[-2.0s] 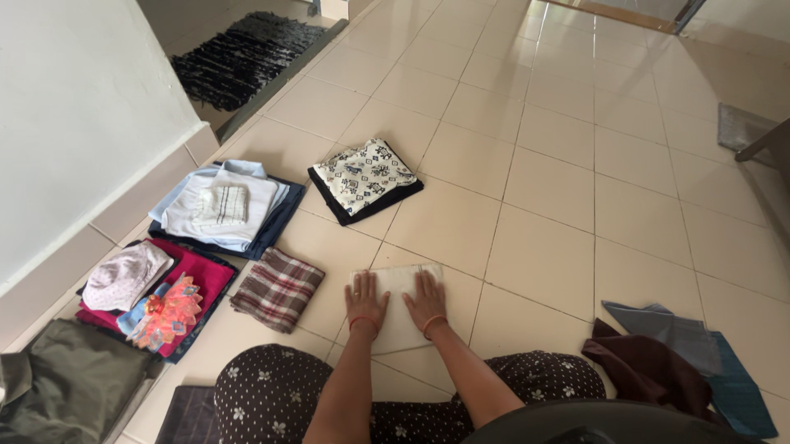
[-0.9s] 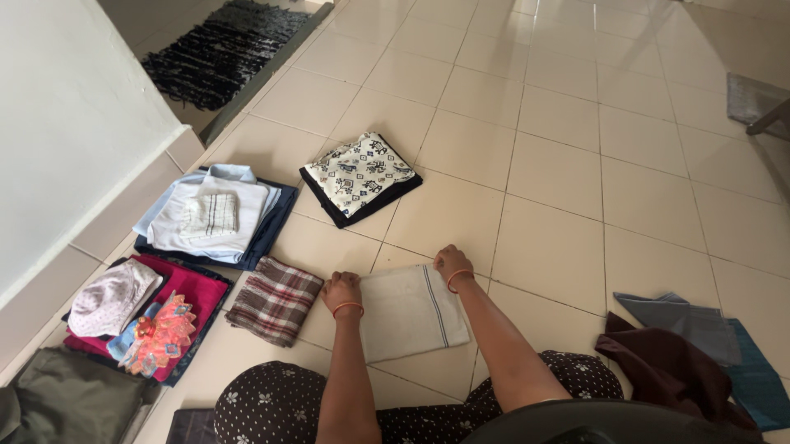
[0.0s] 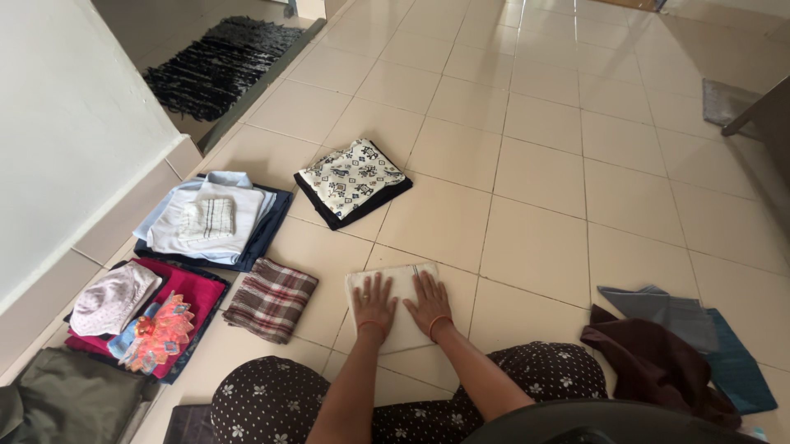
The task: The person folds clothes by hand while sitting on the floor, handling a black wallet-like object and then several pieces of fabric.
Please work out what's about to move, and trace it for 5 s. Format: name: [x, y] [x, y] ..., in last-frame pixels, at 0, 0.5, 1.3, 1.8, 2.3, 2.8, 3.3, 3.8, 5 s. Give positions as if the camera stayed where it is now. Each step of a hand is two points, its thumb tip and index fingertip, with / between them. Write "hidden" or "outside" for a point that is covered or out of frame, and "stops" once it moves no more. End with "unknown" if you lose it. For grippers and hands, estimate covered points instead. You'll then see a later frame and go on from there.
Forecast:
white handkerchief with dark stripes: [399, 308] [398, 308] [404, 319] [409, 324] [425, 322] [421, 323] [398, 313] [400, 316] [418, 335]
left hand: [395, 299]/[388, 277] [402, 314]/[387, 292] [419, 379]/[419, 345] [414, 375]/[412, 359] [418, 376]/[420, 354] [388, 332]/[386, 324] [417, 364]/[403, 349] [399, 350]/[392, 366] [383, 343]/[387, 319]
right hand: [402, 301]/[414, 275] [407, 317]/[418, 291] [440, 333]/[452, 315] [436, 333]/[445, 328] [457, 328]/[456, 300] [446, 321]/[447, 295] [401, 312]/[406, 288] [405, 312]/[400, 290] [457, 334]/[458, 311]

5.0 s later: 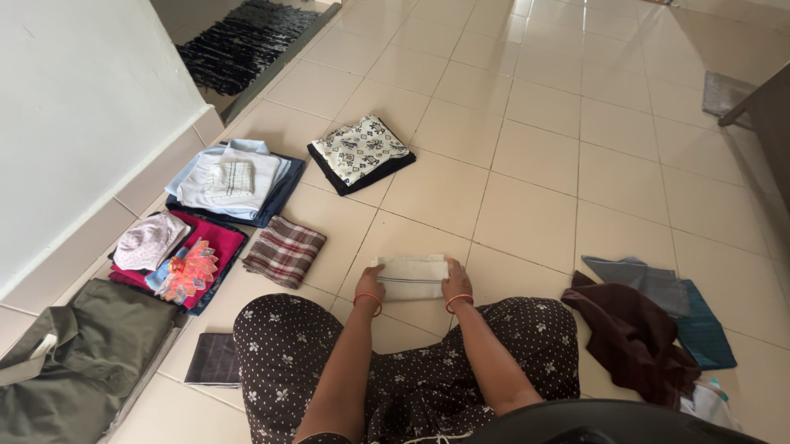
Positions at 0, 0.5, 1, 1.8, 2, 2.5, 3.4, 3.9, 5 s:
left hand: [380, 284]/[384, 263] [369, 297]/[372, 274] [378, 300]/[385, 277] [423, 278]/[409, 255] [419, 276]/[401, 251] [394, 272]/[373, 252] [380, 263]/[381, 258] [416, 276]/[405, 250] [388, 267]/[378, 255]
right hand: [445, 278]/[448, 258] [445, 280]/[446, 263] [446, 282]/[449, 265] [410, 278]/[415, 255] [415, 272]/[431, 251] [428, 271]/[453, 253] [428, 268]/[436, 249] [410, 274]/[425, 252] [407, 286]/[413, 268]

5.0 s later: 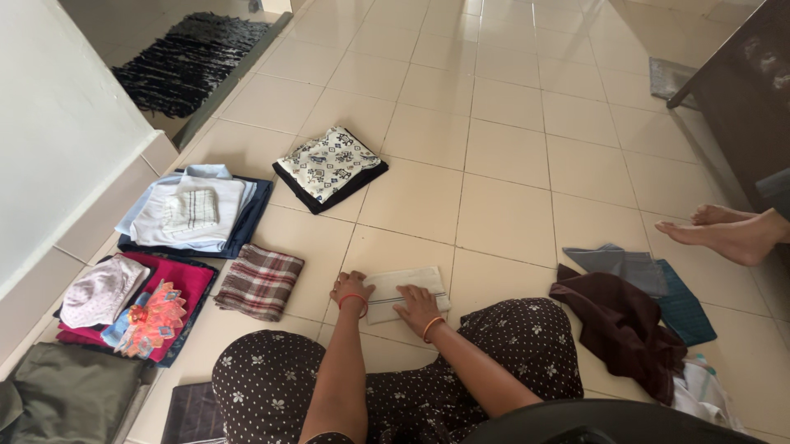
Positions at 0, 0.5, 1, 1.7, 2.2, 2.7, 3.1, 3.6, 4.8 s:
white handkerchief with dark stripes: [401, 292] [400, 293] [396, 292] [390, 285] stops
left hand: [373, 288]/[362, 277] [379, 293]/[364, 269] [374, 283]/[367, 258] [391, 286]/[379, 260] [384, 289]/[376, 270] [394, 296]/[382, 275] [390, 286]/[374, 267] [387, 293]/[369, 273] [393, 298]/[378, 274]
right hand: [396, 307]/[400, 287] [414, 271]/[412, 269] [390, 271]/[375, 269] [413, 278]/[403, 285] [401, 293]/[405, 287] [409, 300]/[409, 291] [388, 294]/[386, 272] [387, 294]/[394, 271] [393, 299]/[396, 274]

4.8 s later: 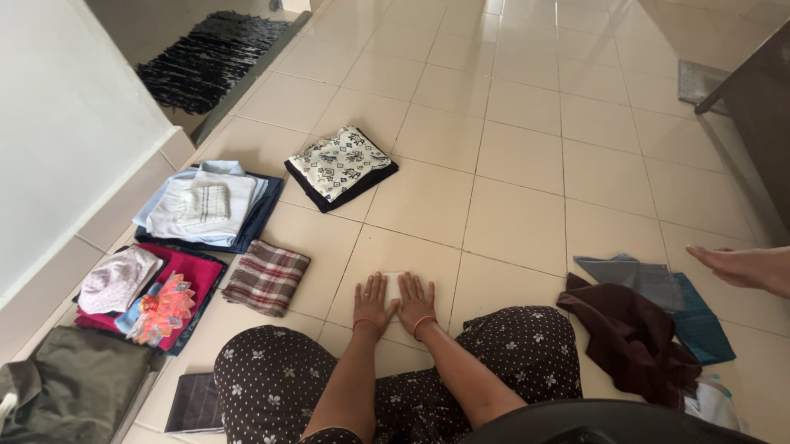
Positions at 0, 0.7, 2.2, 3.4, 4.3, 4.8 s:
white handkerchief with dark stripes: [393, 291] [398, 303] [407, 300] [413, 299] [409, 301] [402, 300]
left hand: [397, 300]/[384, 275] [378, 329]/[372, 304] [380, 317]/[372, 308] [398, 329]/[395, 330] [385, 311]/[376, 305] [379, 317]/[375, 307]
right hand: [397, 301]/[401, 276] [407, 312]/[419, 291] [422, 291]/[429, 272] [424, 321]/[422, 311] [403, 330]/[405, 313] [409, 313]/[408, 305]

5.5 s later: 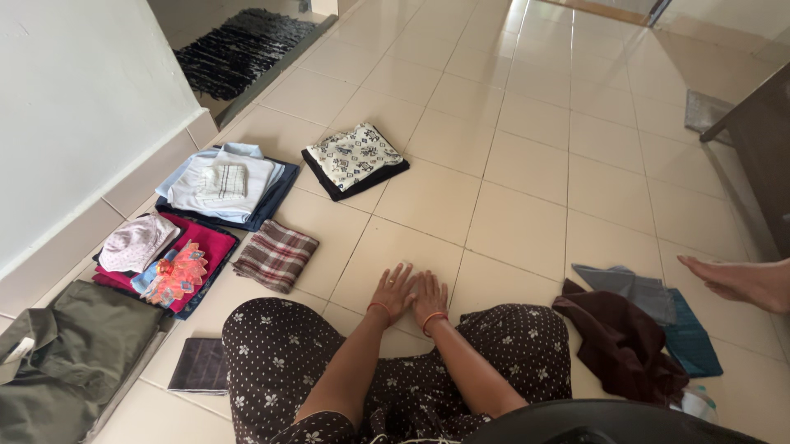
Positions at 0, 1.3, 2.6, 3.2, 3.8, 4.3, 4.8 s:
white handkerchief with dark stripes: [411, 282] [391, 293] [380, 276] [355, 263] [131, 387] outside [165, 434]
left hand: [414, 296]/[415, 274] [377, 301]/[362, 284] [369, 274]/[387, 269] [341, 264]/[350, 254] [124, 387]/[124, 382] [158, 411]/[117, 399] [221, 358]/[217, 334]
right hand: [413, 294]/[420, 269] [398, 297]/[414, 271] [376, 300]/[382, 271] [406, 288]/[417, 276] [395, 304]/[403, 287] [398, 306]/[404, 287] [411, 314]/[413, 294]

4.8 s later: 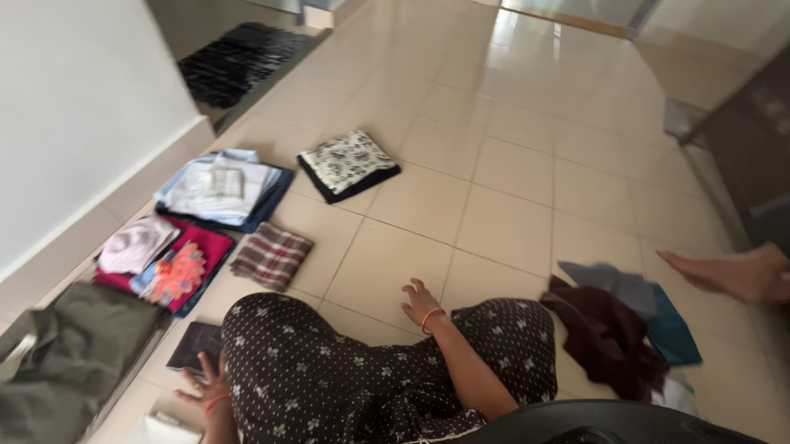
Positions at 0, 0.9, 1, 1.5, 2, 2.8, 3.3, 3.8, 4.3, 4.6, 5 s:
dark maroon cloth: [604, 335] [609, 324] [602, 320] [620, 299] [614, 324] [387, 233] [388, 234] [384, 228] [371, 243] [382, 305] [397, 246]
left hand: [219, 355]/[214, 331] [380, 295]/[374, 290] [378, 304]/[377, 294] [386, 303]/[387, 296] [384, 306]/[385, 298] [364, 279]/[360, 267] [370, 320]/[373, 305] [347, 271]/[337, 263] [303, 271]/[311, 267] [315, 292]/[314, 276] [324, 190]/[322, 185]
right hand: [402, 305]/[403, 287] [581, 345]/[611, 344] [579, 348]/[610, 342] [685, 296]/[677, 299] [653, 262]/[649, 262] [435, 292]/[441, 282] [436, 293]/[437, 275] [441, 291]/[443, 282] [457, 296]/[456, 285] [518, 335]/[514, 327] [496, 185]/[495, 185]

